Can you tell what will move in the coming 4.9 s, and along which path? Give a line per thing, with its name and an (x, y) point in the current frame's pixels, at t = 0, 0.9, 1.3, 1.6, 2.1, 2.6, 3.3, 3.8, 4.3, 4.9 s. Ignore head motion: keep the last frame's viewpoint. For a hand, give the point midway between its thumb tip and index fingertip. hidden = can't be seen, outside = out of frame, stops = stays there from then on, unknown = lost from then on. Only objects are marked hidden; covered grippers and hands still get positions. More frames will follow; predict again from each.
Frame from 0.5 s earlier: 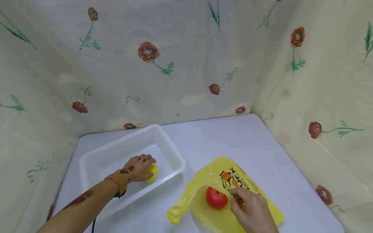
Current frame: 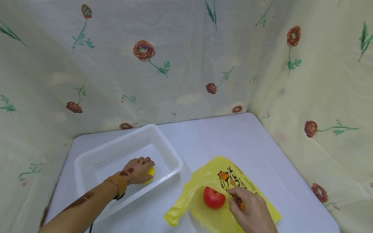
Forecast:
yellow lemon: (149, 173) (149, 172) (148, 173) (149, 173) (149, 171) (145, 168) (146, 170) (147, 177) (148, 185) (150, 194)
yellow plastic bag with duck print: (225, 190) (224, 192) (224, 192) (224, 192) (224, 193) (223, 194) (221, 198) (220, 202) (219, 202) (217, 203)
left hand: (163, 167) (162, 169) (162, 169) (162, 169) (162, 166) (158, 163) (160, 164) (162, 172) (162, 178) (164, 187)

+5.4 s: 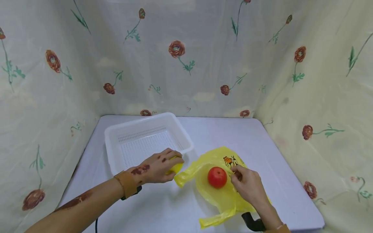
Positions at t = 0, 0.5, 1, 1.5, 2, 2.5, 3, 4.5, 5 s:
yellow lemon: (177, 167) (184, 173) (182, 172) (192, 176) (202, 182) (212, 187) (219, 188) hidden hidden
left hand: (188, 164) (194, 169) (192, 169) (201, 174) (212, 180) (220, 184) (227, 184) (202, 198) (206, 198)
right hand: (234, 170) (234, 169) (233, 169) (233, 169) (235, 169) (237, 171) (237, 172) (235, 178) (237, 178)

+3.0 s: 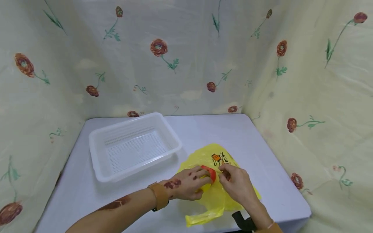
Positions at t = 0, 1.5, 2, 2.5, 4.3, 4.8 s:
left hand: (213, 181) (194, 197) (198, 196) (216, 189) unknown

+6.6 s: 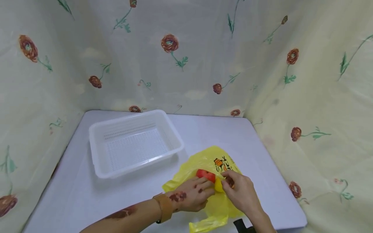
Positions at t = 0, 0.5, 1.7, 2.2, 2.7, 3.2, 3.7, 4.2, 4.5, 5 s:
left hand: (216, 191) (213, 195) (202, 194) (192, 191) (188, 189) (180, 179) (176, 173) (176, 175) (174, 174) (173, 174)
right hand: (225, 175) (226, 176) (222, 175) (219, 174) (218, 174) (219, 175) (220, 179) (222, 182) (222, 183) (221, 185)

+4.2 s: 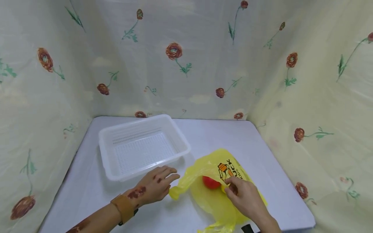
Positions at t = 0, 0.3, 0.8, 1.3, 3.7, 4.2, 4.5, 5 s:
right hand: (229, 181) (228, 183) (227, 185) (229, 189) unknown

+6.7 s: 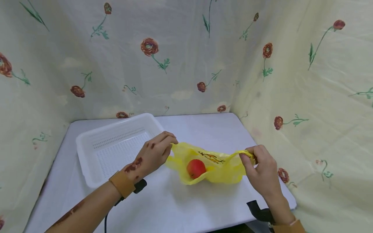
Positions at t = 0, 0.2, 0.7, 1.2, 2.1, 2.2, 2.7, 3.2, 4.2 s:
yellow plastic bag with duck print: (208, 164) (208, 163) (210, 159) (213, 159) (213, 160) stops
left hand: (183, 144) (185, 142) (188, 143) (191, 142) (191, 150) (191, 151) (193, 150) (195, 149) (194, 147)
right hand: (246, 152) (245, 146) (248, 143) unknown

